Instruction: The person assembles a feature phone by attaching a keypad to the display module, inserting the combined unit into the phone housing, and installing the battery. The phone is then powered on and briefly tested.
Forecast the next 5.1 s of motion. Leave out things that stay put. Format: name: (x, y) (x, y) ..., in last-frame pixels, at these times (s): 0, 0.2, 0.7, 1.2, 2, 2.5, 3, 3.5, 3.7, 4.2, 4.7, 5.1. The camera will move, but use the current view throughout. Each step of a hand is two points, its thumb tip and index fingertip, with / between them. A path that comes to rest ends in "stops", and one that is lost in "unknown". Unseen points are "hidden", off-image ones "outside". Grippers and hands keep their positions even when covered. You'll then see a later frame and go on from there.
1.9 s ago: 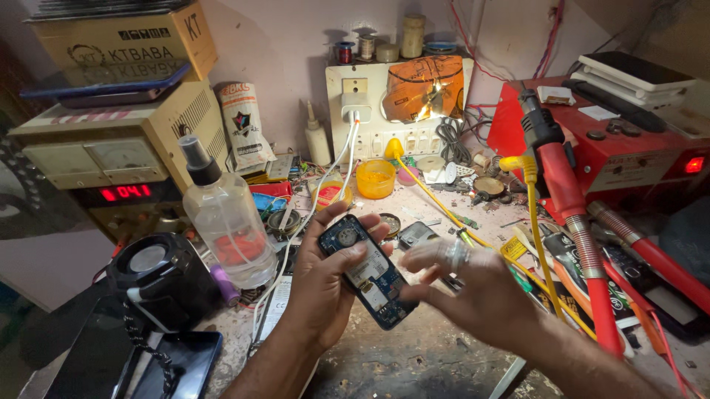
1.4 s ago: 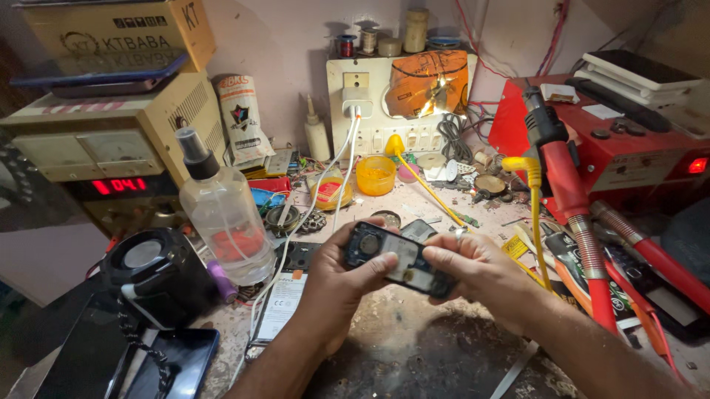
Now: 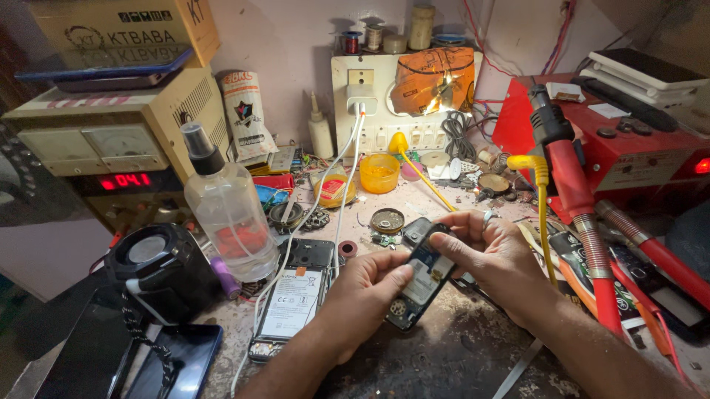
black feature phone: (422, 278) (422, 279) (434, 270) (434, 246) (417, 277) (426, 279) (424, 286) (420, 295) (424, 292) (417, 313) (421, 322) (423, 326)
left hand: (412, 270)/(426, 267) (414, 274)/(427, 270) (412, 277)/(420, 267) (386, 252)/(390, 226) (379, 234)/(390, 237) (406, 267)/(403, 236) (417, 279)/(403, 239) (408, 274)/(400, 245) (384, 251)/(400, 243) (402, 278)/(412, 256) (408, 285)/(419, 263) (410, 289)/(421, 266)
right hand: (439, 241)/(433, 232) (441, 241)/(435, 235) (435, 255)/(432, 232) (452, 234)/(458, 222) (423, 283)/(421, 268) (435, 256)/(418, 268) (430, 266)/(423, 279) (426, 275)/(417, 285) (425, 274)/(415, 281) (428, 270)/(422, 256) (417, 274)/(419, 264) (440, 252)/(442, 256)

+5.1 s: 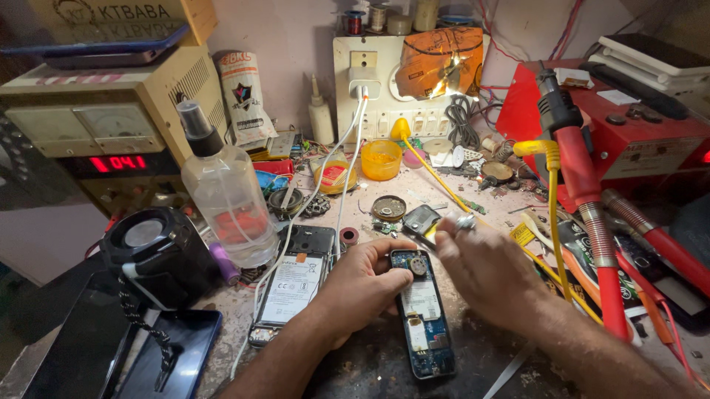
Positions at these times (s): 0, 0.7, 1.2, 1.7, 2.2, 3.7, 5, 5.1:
black feature phone: (422, 314) (423, 286) (422, 281) (410, 287) (410, 286) (412, 268) (406, 240) (406, 239)
black phone housing frame: (426, 224) (426, 224) (426, 224) (443, 237) (420, 251) (413, 264) (406, 240) (406, 239)
left hand: (409, 277)/(420, 254) (406, 260)/(409, 228) (402, 255)/(404, 223) (393, 270)/(392, 232) (357, 207)/(395, 233) (382, 230)/(392, 217) (384, 221)/(390, 227) (384, 222)/(390, 227)
right hand: (440, 240)/(442, 244) (435, 236)/(425, 227) (437, 232)/(429, 225) (447, 266)/(458, 227) (429, 287)/(424, 225) (409, 314)/(403, 226) (454, 225)/(434, 226) (451, 224)/(432, 225)

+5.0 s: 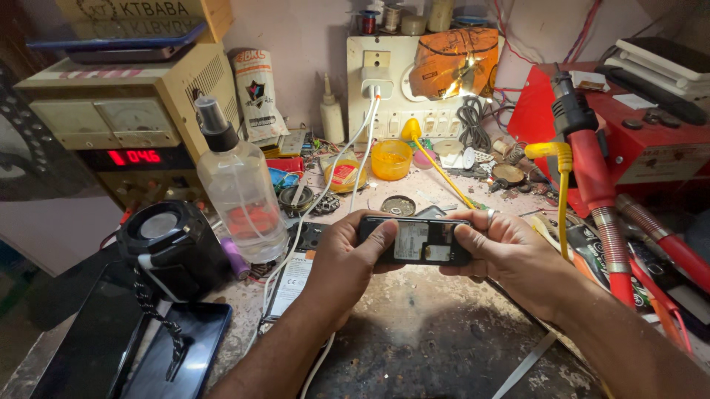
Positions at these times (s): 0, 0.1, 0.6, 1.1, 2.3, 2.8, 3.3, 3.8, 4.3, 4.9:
black feature phone: (414, 241) (414, 239) (415, 231) (413, 222) (434, 268) (436, 267) (435, 245) (425, 279) (405, 297) (412, 313)
black phone housing frame: (414, 241) (414, 239) (415, 231) (413, 222) (434, 268) (436, 267) (435, 245) (425, 279) (405, 297) (412, 313)
left hand: (391, 221)/(398, 227) (392, 222)/(397, 227) (404, 248)/(392, 210) (378, 214)/(383, 207) (432, 258)/(436, 237) (420, 253)/(428, 259) (392, 233)/(411, 242) (410, 262)/(413, 246) (397, 290)/(400, 235) (413, 311)/(382, 257)
right hand: (462, 227)/(442, 227) (459, 226)/(440, 227) (451, 247)/(440, 224) (465, 223)/(447, 217) (450, 253)/(445, 228) (465, 223)/(447, 214) (467, 214)/(452, 218) (445, 251)/(427, 236) (474, 228)/(475, 224) (499, 247)/(490, 234)

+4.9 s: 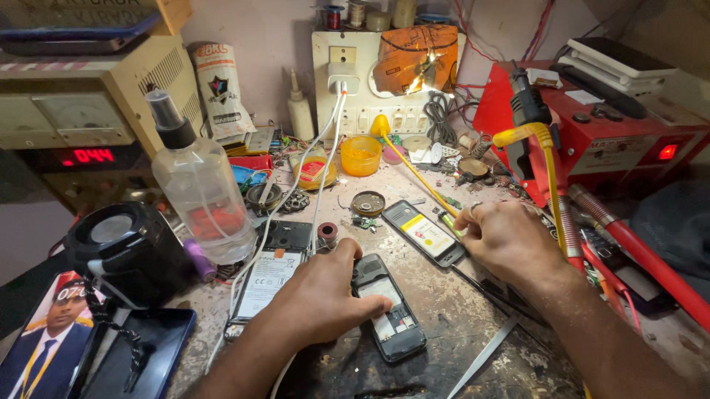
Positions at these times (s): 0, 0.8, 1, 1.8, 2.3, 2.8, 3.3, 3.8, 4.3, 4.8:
black feature phone: (387, 307) (386, 318) (384, 309) (376, 296) (386, 275) (396, 286) (397, 282) (395, 278) (392, 279) (382, 284)
black phone housing frame: (387, 307) (391, 319) (393, 309) (384, 296) (386, 275) (396, 286) (397, 282) (395, 278) (392, 279) (382, 284)
small lime-green screwdriver: (449, 222) (453, 226) (455, 209) (437, 226) (444, 209) (412, 248) (398, 258) (396, 264) (399, 270) (406, 263)
left hand: (388, 305)/(356, 254) (401, 373)/(398, 298) (414, 353)/(388, 287) (388, 341)/(370, 274) (388, 261)/(388, 249) (396, 276)/(402, 253) (390, 274)/(395, 253) (391, 273)/(393, 253) (385, 268)/(392, 246) (376, 258)/(394, 248)
right hand: (469, 239)/(460, 227) (469, 240)/(464, 214) (464, 227)/(466, 202) (421, 237)/(426, 229) (428, 222)/(428, 221) (391, 257)/(393, 242) (399, 266)/(386, 250) (407, 274)/(381, 243) (414, 278)/(384, 242) (417, 272)/(381, 244)

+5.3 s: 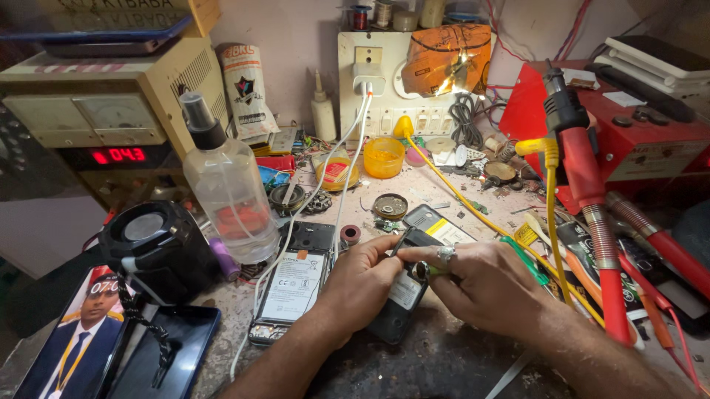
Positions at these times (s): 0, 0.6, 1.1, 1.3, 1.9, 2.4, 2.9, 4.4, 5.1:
black feature phone: (403, 287) (405, 283) (400, 279) (402, 281) (400, 289) (395, 268) (399, 270) (391, 236) (403, 237)
black phone housing frame: (403, 287) (405, 283) (400, 279) (402, 281) (400, 289) (395, 268) (399, 270) (393, 240) (403, 237)
white and yellow phone battery: (449, 234) (449, 234) (449, 234) (449, 234) (449, 234) (449, 234) (467, 242) (394, 219) (400, 225)
small lime-green screwdriver: (426, 269) (424, 280) (420, 271) (423, 269) (485, 204) hidden hidden hidden (507, 211)
left hand: (399, 261)/(419, 250) (398, 269)/(410, 248) (396, 265)/(410, 248) (396, 269)/(408, 246) (397, 258)/(411, 257) (385, 251)/(396, 241) (385, 250)/(393, 239) (375, 229)/(375, 207) (401, 235)/(398, 206)
right hand: (435, 276)/(400, 246) (431, 292)/(423, 276) (435, 284)/(405, 251) (440, 281)/(405, 245) (490, 212)/(488, 200) (462, 260)/(422, 218) (458, 247)/(424, 216) (418, 239)/(408, 211) (408, 255)/(407, 193)

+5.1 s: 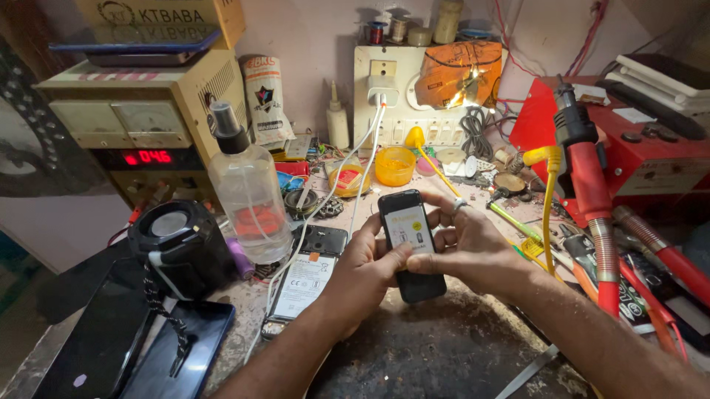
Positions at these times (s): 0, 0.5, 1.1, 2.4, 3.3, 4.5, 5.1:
black feature phone: (412, 245) (409, 234) (410, 220) (415, 227) (415, 226) (416, 228) (411, 265)
left hand: (409, 243)/(407, 215) (412, 253)/(405, 218) (389, 243)/(358, 170) (429, 288)/(379, 181) (428, 288)/(380, 183) (427, 289)/(380, 183) (400, 227)/(391, 219)
right hand: (416, 263)/(416, 202) (422, 242)/(419, 200) (432, 240)/(409, 206) (432, 246)/(415, 208) (432, 246)/(415, 208) (435, 241)/(415, 212) (421, 266)/(402, 251)

